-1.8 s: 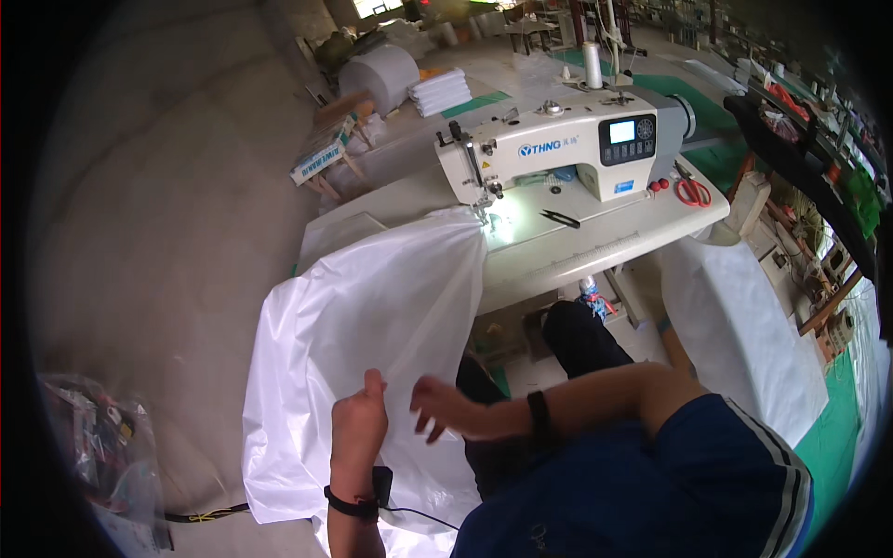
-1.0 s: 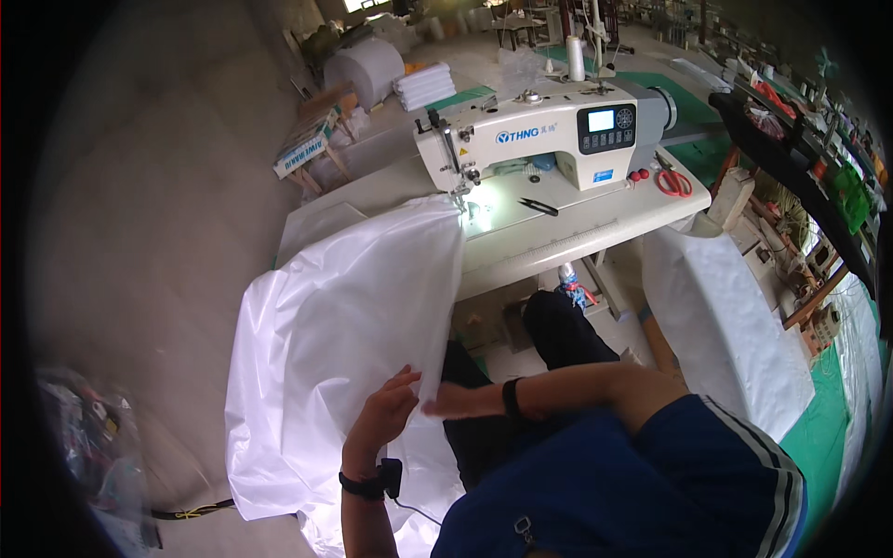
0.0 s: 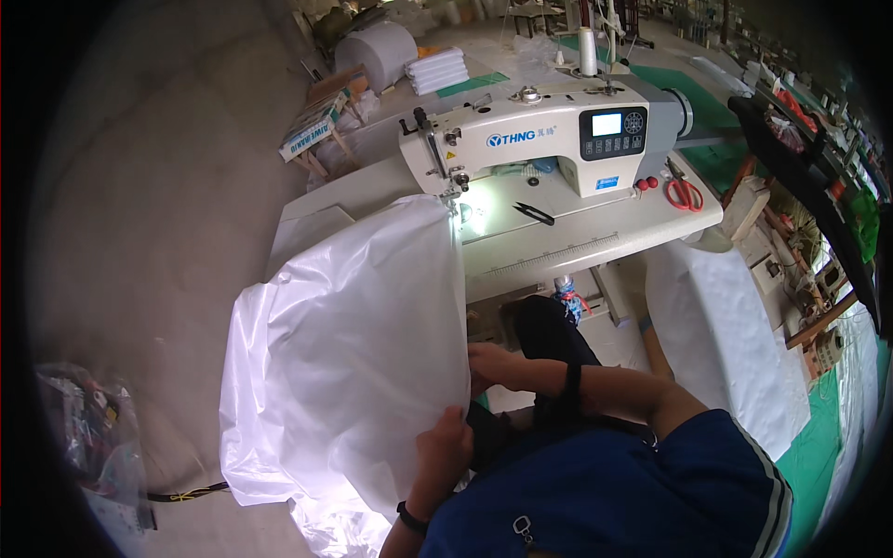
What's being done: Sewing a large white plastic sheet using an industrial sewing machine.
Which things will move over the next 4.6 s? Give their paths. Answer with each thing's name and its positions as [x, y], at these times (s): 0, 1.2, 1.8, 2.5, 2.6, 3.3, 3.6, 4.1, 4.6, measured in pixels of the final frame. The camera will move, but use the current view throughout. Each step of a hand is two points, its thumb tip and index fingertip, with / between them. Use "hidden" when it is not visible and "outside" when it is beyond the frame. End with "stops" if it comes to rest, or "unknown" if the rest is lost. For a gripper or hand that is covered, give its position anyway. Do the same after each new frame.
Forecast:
large white plastic sheet: [346, 363] [352, 337] [346, 330] [361, 294] [361, 297] [357, 344] [354, 356] stops
left hand: [465, 426]/[460, 416] [490, 351]/[480, 346] [467, 293]/[463, 295] [341, 284]/[329, 268] [331, 286]/[322, 269] [412, 406]/[403, 394] [412, 408]/[409, 405] [480, 404]/[478, 403] [483, 404]/[479, 405]
right hand: [464, 357]/[455, 362] [473, 287]/[478, 267] [455, 247]/[460, 247] [445, 379]/[439, 377] [444, 400]/[431, 402] [496, 398]/[496, 400] [490, 349]/[496, 328] [490, 355]/[503, 334] [496, 421]/[498, 414]

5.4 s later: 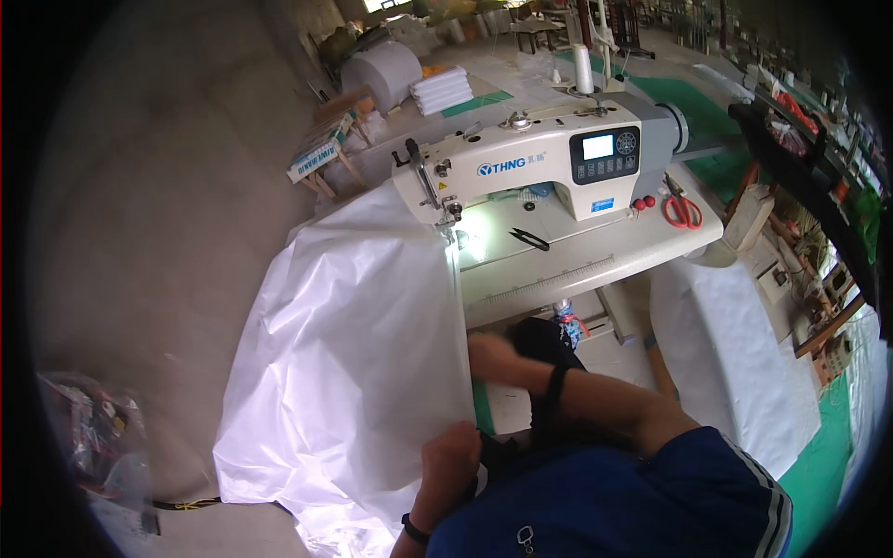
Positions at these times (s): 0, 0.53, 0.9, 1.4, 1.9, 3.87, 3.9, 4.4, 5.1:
large white plastic sheet: [346, 374] [345, 358] [343, 339] [356, 317] [355, 326] [358, 344] stops
left hand: [477, 436]/[469, 442] [477, 415]/[471, 414] [478, 377]/[473, 373] [340, 335]/[325, 324] [347, 299]/[336, 287] [423, 379]/[398, 368] [426, 373]/[405, 362] [469, 371]/[471, 363] [472, 351]/[464, 328]
right hand: [467, 358]/[472, 352] [470, 321]/[472, 293] [473, 326]/[476, 297] [469, 302]/[467, 275] [463, 284]/[468, 272] [469, 396]/[455, 378] [461, 410]/[446, 395] [490, 366]/[497, 357] [481, 326]/[480, 344]

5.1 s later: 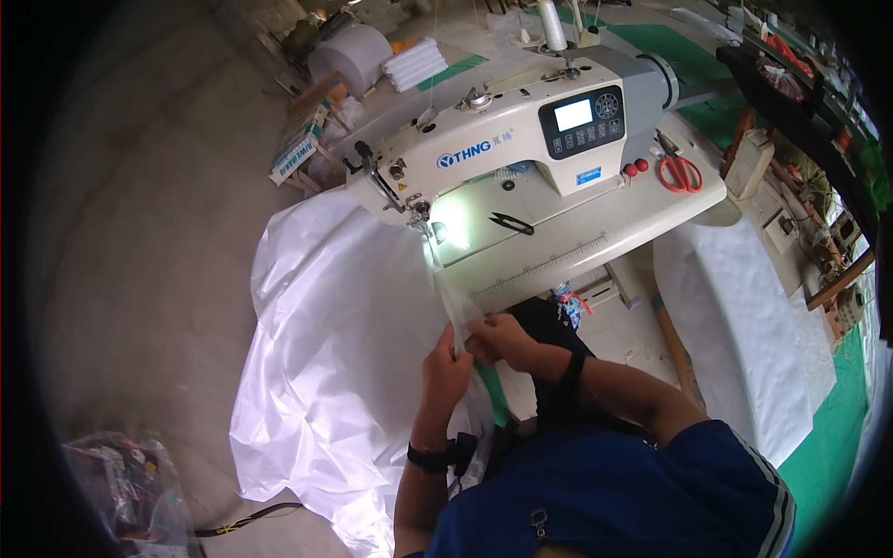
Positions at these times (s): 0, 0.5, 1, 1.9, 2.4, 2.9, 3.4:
large white plastic sheet: [349, 363] [344, 357] [341, 360] [340, 348] [340, 329] [339, 334] [330, 356]
left hand: [463, 352]/[453, 327] [451, 324]/[449, 332] [458, 337]/[451, 343] [382, 337]/[361, 325] [370, 292]/[347, 280] unknown
right hand: [471, 323]/[472, 340] [463, 336]/[456, 331] [471, 331]/[479, 326] [455, 299]/[452, 272] [443, 270]/[442, 259] stops

